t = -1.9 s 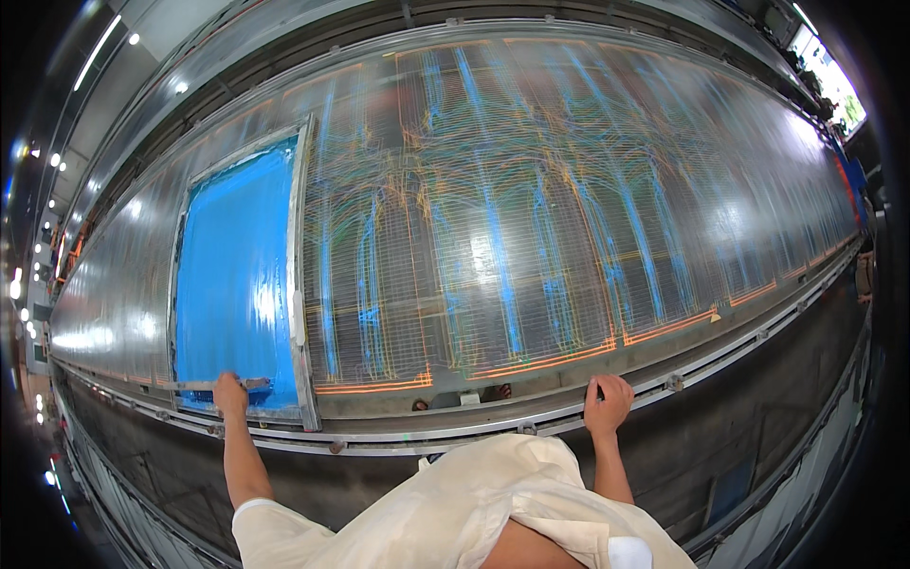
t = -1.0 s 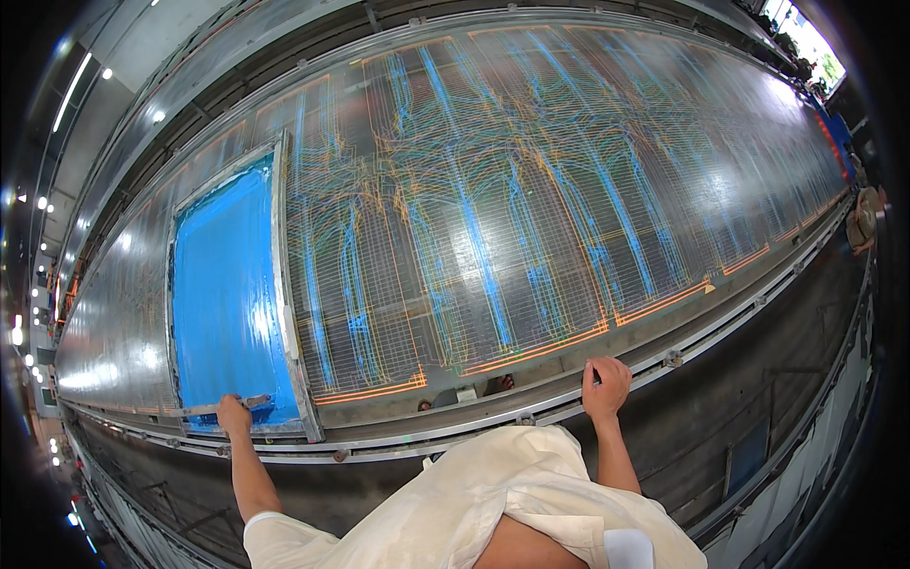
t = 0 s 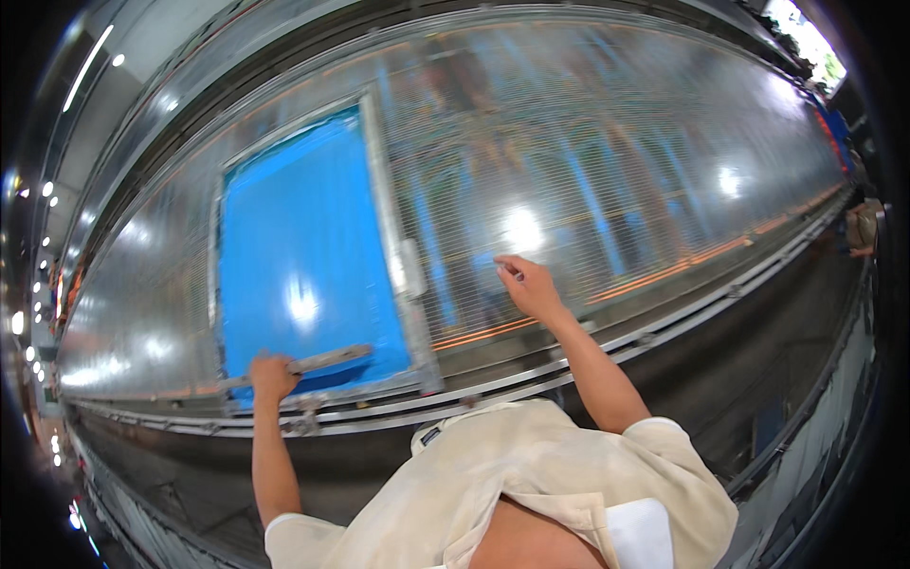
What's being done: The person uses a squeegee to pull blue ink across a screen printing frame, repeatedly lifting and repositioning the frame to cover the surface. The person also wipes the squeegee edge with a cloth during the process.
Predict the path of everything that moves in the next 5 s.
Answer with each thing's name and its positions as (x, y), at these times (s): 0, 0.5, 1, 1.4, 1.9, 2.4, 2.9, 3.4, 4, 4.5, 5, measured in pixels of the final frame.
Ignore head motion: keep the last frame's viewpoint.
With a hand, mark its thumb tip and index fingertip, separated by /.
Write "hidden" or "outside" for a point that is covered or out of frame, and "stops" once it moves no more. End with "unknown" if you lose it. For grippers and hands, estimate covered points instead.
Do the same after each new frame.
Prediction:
metal screen printing frame with blue ink: (306, 259) (306, 258) (300, 264) (301, 253) (307, 237) (304, 257) (291, 267) (290, 270) (231, 283) (224, 290) (223, 279)
long wooden squeegee: (291, 368) (297, 362) (305, 394) (291, 303) (285, 154) (289, 225) (309, 381) (314, 377) (234, 375) (216, 401) (210, 295)
left hand: (297, 375)/(291, 363) (292, 372)/(290, 362) (293, 403)/(296, 386) (280, 309)/(285, 298) (279, 163)/(282, 153) (280, 235)/(290, 226) (306, 383)/(308, 373) (312, 381)/(314, 374) (231, 381)/(232, 371) (213, 405)/(214, 396) (206, 300)/(206, 289)
right hand: (502, 271)/(499, 261) (426, 230)/(432, 224) (424, 231)/(433, 228) (429, 240)/(439, 239) (432, 252)/(439, 254) (434, 245)/(444, 244) (439, 226)/(445, 224) (451, 224)/(459, 221) (335, 245)/(342, 242) (306, 268)/(315, 264) (303, 277)/(313, 276)

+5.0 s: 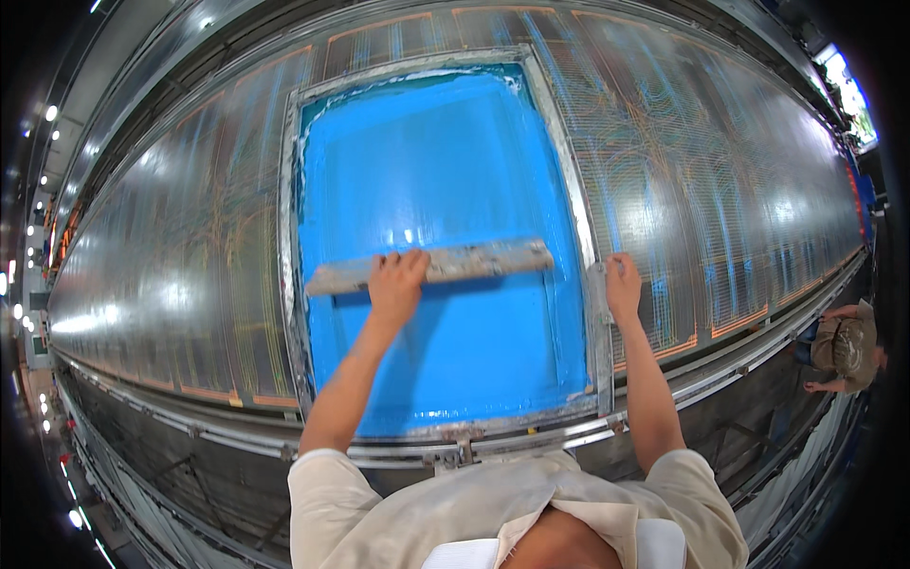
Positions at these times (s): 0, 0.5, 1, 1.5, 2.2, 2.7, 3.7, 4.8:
metal screen printing frame with blue ink: (438, 242) (439, 230) (436, 243) (418, 261) (415, 264) (426, 240) (436, 227) (421, 248)
long wooden squeegee: (428, 266) (401, 102) (424, 235) (450, 406) (435, 398) (451, 428) (397, 95) (453, 401)
left hand: (413, 273)/(423, 257) (399, 110)/(402, 100) (410, 234)/(424, 224) (445, 409)/(451, 393) (423, 405)/(434, 389) (443, 433)/(448, 418) (391, 100)/(395, 94) (450, 407)/(455, 396)
right hand: (610, 259)/(610, 257) (611, 270)/(609, 272) (610, 260)/(611, 260) (601, 238)/(605, 230) (581, 239)/(579, 235) (600, 250)/(600, 246) (609, 274)/(607, 273) (609, 231)/(611, 227)

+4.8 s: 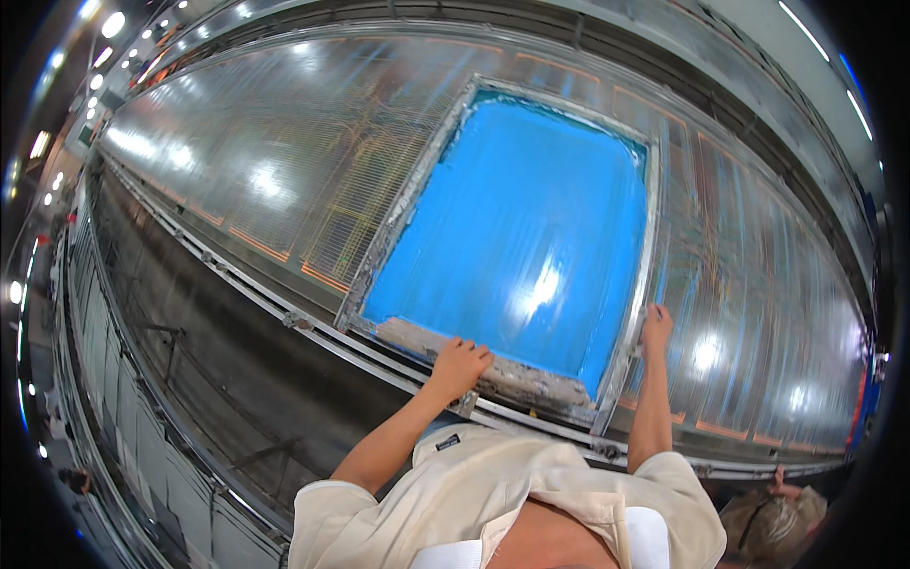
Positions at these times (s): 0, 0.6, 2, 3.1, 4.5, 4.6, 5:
metal screen printing frame with blue ink: (515, 239) (444, 195) (431, 192) (396, 186) (327, 165) (328, 165) (338, 163)
long wooden squeegee: (481, 363) (381, 318) (453, 105) (341, 300) (283, 221) (305, 183) (363, 93)
left hand: (476, 367)/(485, 359) (366, 324)/(385, 308) (448, 106)/(453, 104) (334, 300)/(347, 290) (270, 217)/(283, 208) (293, 181)/(305, 172) (358, 96)/(363, 89)
right hand: (651, 306)/(653, 305) (567, 270)/(570, 269) (525, 274)/(527, 275) (548, 245)/(554, 245) (395, 216)/(404, 217) (397, 219)/(406, 222) (398, 224)/(403, 228)

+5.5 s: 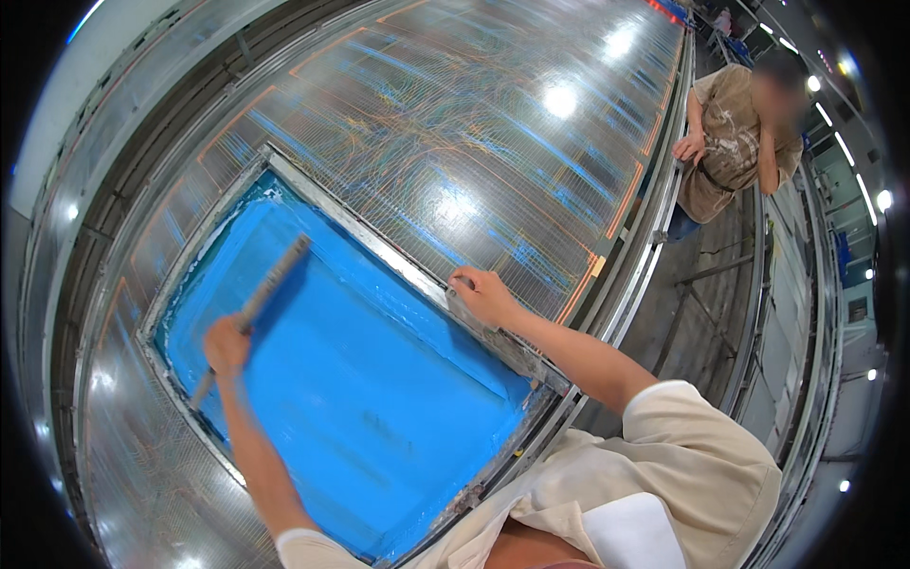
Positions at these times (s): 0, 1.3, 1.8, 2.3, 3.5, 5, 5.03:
metal screen printing frame with blue ink: (338, 367) (276, 484) (263, 540) (277, 552) (259, 519) stops
long wooden squeegee: (245, 320) (364, 542) (336, 563) (343, 567) (330, 560) stops
left hand: (247, 330)/(242, 327) (361, 561)/(353, 547) outside/(328, 565) outside/(333, 566) (333, 565)/(323, 559) outside outside/(321, 568)
right hand: (455, 282)/(452, 281) (335, 372)/(331, 364) (319, 410)/(319, 399) (329, 402)/(330, 393) (433, 565)/(422, 566) (443, 461)/(437, 452) (434, 458)/(427, 449)

